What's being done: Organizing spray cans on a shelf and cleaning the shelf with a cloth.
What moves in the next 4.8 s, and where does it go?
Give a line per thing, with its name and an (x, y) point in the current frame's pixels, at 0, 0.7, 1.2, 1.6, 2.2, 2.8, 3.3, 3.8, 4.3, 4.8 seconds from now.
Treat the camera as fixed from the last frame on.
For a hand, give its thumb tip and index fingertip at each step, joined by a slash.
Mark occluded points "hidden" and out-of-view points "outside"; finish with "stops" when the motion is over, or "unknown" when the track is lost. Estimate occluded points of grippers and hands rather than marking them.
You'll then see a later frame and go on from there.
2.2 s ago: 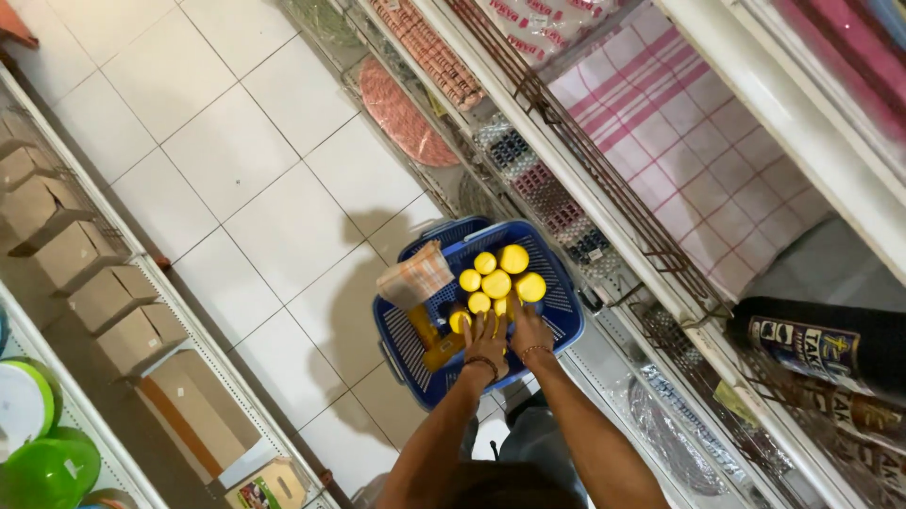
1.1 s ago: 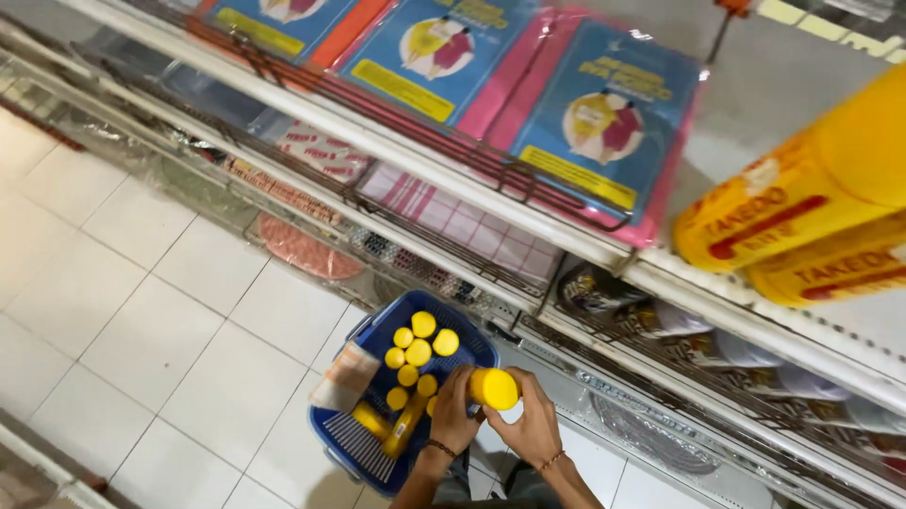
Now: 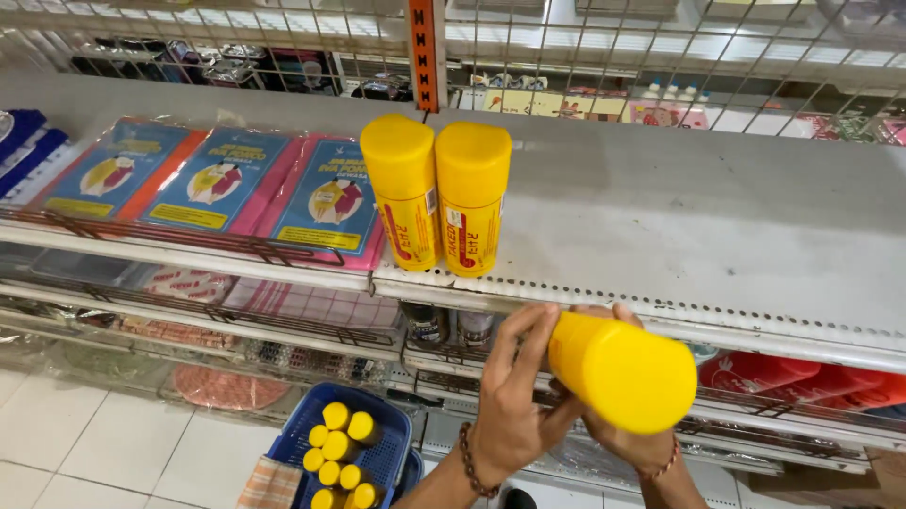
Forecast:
large yellow spray can: (612, 368) (557, 197) (544, 193) (543, 193) (539, 185) (512, 212) stops
left hand: (596, 393)/(553, 311) (590, 333)/(530, 256) (593, 342)/(532, 260) (595, 350)/(534, 264) (542, 368)/(502, 308) (519, 379)/(484, 326) (442, 392)/(427, 360) (381, 447)/(365, 418) (363, 485)/(356, 461) (387, 451)/(370, 440)
right hand: (567, 380)/(608, 314) (535, 263)/(572, 198) (526, 257)/(559, 194) (527, 265)/(570, 191) (512, 268)/(583, 177) (517, 269)/(583, 189) (506, 336)/(534, 318) (388, 433)/(378, 419) (364, 469)/(355, 450) (372, 437)/(359, 406)

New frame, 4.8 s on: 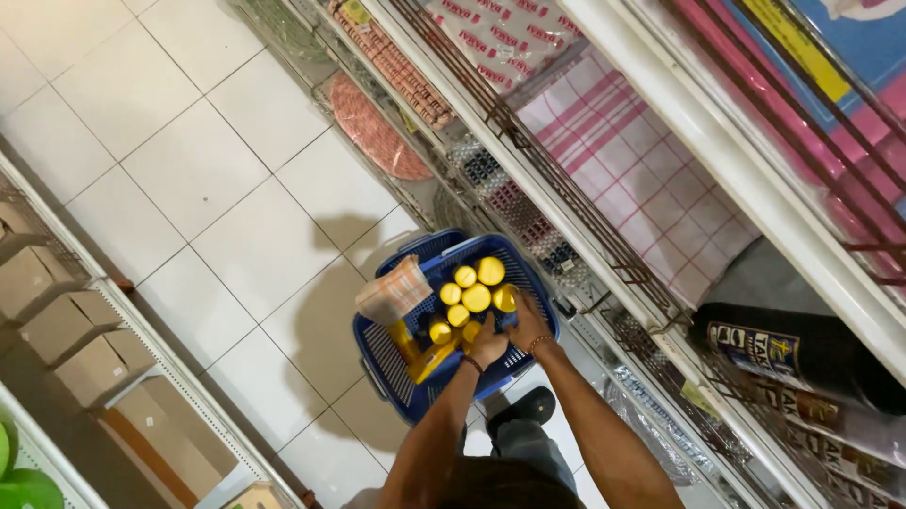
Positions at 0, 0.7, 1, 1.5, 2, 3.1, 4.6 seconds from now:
large yellow spray can: (505, 298) (508, 305) (515, 316) (566, 385) outside outside outside
left hand: (504, 332)/(489, 305) (513, 324)/(506, 313) (515, 335)/(510, 321) (536, 397)/(543, 342) outside/(690, 484) outside outside
right hand: (507, 323)/(512, 285) (515, 322)/(516, 296) (518, 336)/(531, 311) (577, 414)/(602, 379) outside outside outside

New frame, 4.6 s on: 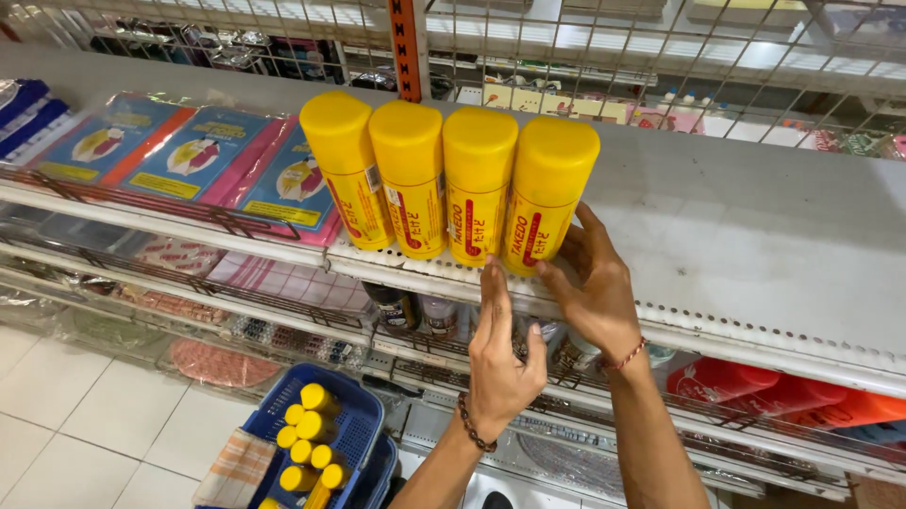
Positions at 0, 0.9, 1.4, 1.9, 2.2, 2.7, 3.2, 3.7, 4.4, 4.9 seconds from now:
large yellow spray can: (314, 427) (314, 427) (314, 427) (314, 427) (314, 427) (314, 427) (339, 427) (336, 415) (371, 404) (511, 413)
left hand: (531, 326)/(492, 265) (469, 380)/(470, 351) (410, 441)/(410, 414) (348, 463)/(348, 440) (334, 475)/(332, 460) (335, 470)/(324, 450) (322, 480)/(313, 459) (333, 456)/(325, 429) (386, 433)/(364, 390) (506, 446)/(477, 370)
right hand: (538, 264)/(576, 199) (506, 395)/(504, 378) (424, 465)/(413, 424) (353, 474)/(338, 447) (353, 471)/(341, 450) (339, 438)/(323, 412) (352, 437)/(341, 426) (353, 432)/(354, 400) (379, 421)/(394, 377) (497, 447)/(507, 404)

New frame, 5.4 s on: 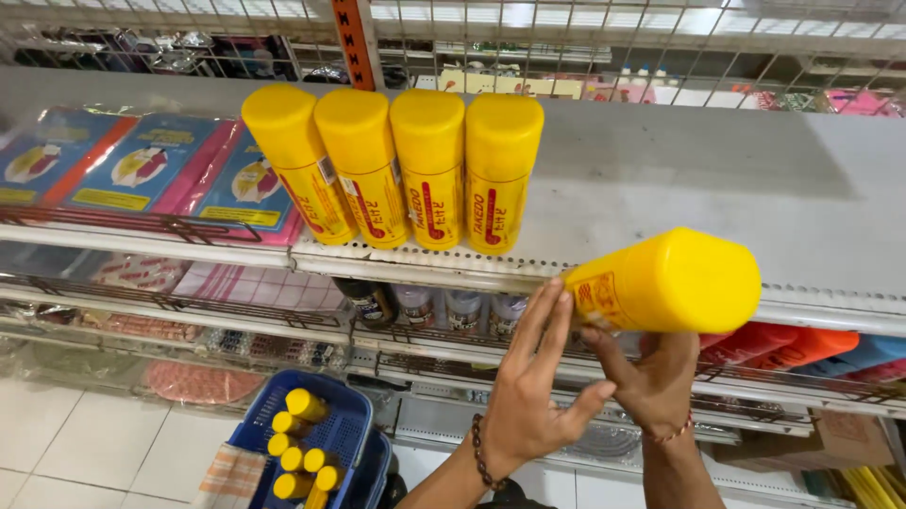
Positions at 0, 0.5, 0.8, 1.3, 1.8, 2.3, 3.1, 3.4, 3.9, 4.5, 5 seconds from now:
large yellow spray can: (658, 286) (605, 186) (590, 184) (576, 182) (581, 182) (578, 179) (548, 199) stops
left hand: (614, 387)/(567, 294) (621, 324)/(561, 253) (627, 328)/(564, 253) (628, 339)/(568, 262) (582, 332)/(526, 267) (581, 338)/(531, 274) (461, 423)/(463, 400) (404, 452)/(404, 431) (317, 479)/(319, 460) (310, 483)/(298, 466) (307, 455)/(290, 443)
right hand: (587, 331)/(614, 290) (577, 255)/(627, 190) (556, 256)/(611, 191) (553, 263)/(597, 196) (555, 273)/(603, 192) (554, 272)/(604, 195) (479, 433)/(471, 413) (415, 463)/(403, 445) (324, 492)/(306, 469) (316, 447)/(304, 425) (319, 424)/(291, 412)

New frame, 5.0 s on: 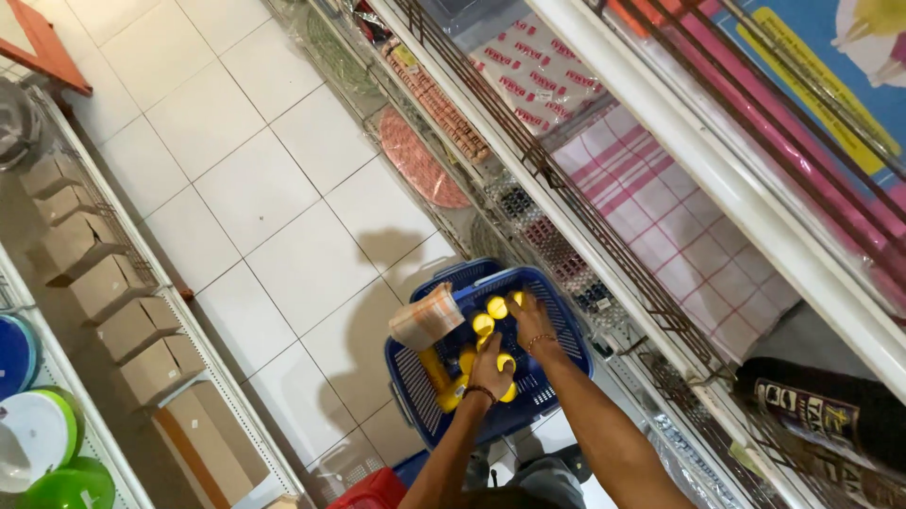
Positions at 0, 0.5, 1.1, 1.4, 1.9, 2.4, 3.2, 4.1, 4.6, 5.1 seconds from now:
large yellow spray can: (520, 301) (535, 345) (622, 429) outside outside outside hidden hidden outside outside
left hand: (509, 360)/(497, 330) (516, 384)/(510, 352) (598, 433)/(617, 398) outside/(700, 480) outside outside unknown
right hand: (524, 325)/(506, 293) (538, 372)/(546, 341) (627, 459)/(671, 426) outside/(779, 507) outside outside unknown

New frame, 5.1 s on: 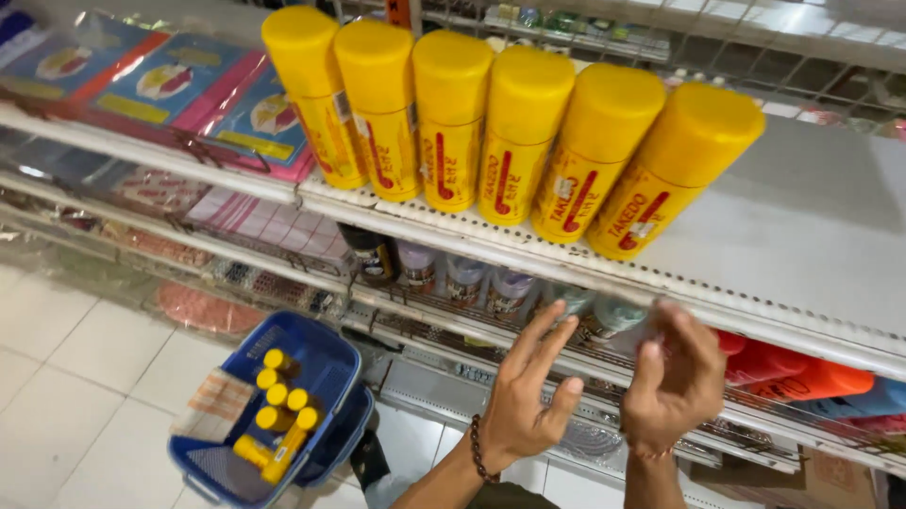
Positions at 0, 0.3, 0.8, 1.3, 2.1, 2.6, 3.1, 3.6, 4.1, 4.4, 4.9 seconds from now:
small yellow spray can: (307, 418) (307, 418) (307, 418) (305, 407) (306, 402) (307, 368) (354, 371) (445, 384) (523, 400) (571, 401) (743, 380)
left hand: (574, 375)/(562, 311) (490, 393)/(487, 358) (376, 412)/(374, 396) (327, 422)/(323, 407) (316, 410)/(315, 395) (299, 372)/(287, 343) (351, 366)/(351, 330) (438, 390)/(441, 326) (519, 395)/(524, 356) (575, 408)/(570, 340) (659, 429)/(662, 357)
right hand: (642, 334)/(677, 309) (497, 396)/(491, 374) (381, 436)/(371, 401) (331, 438)/(329, 406) (326, 436)/(332, 405) (332, 404)/(342, 367) (349, 408)/(375, 358) (434, 423)/(458, 373) (507, 437)/(526, 383) (556, 440)/(572, 386) (673, 415)/(704, 358)

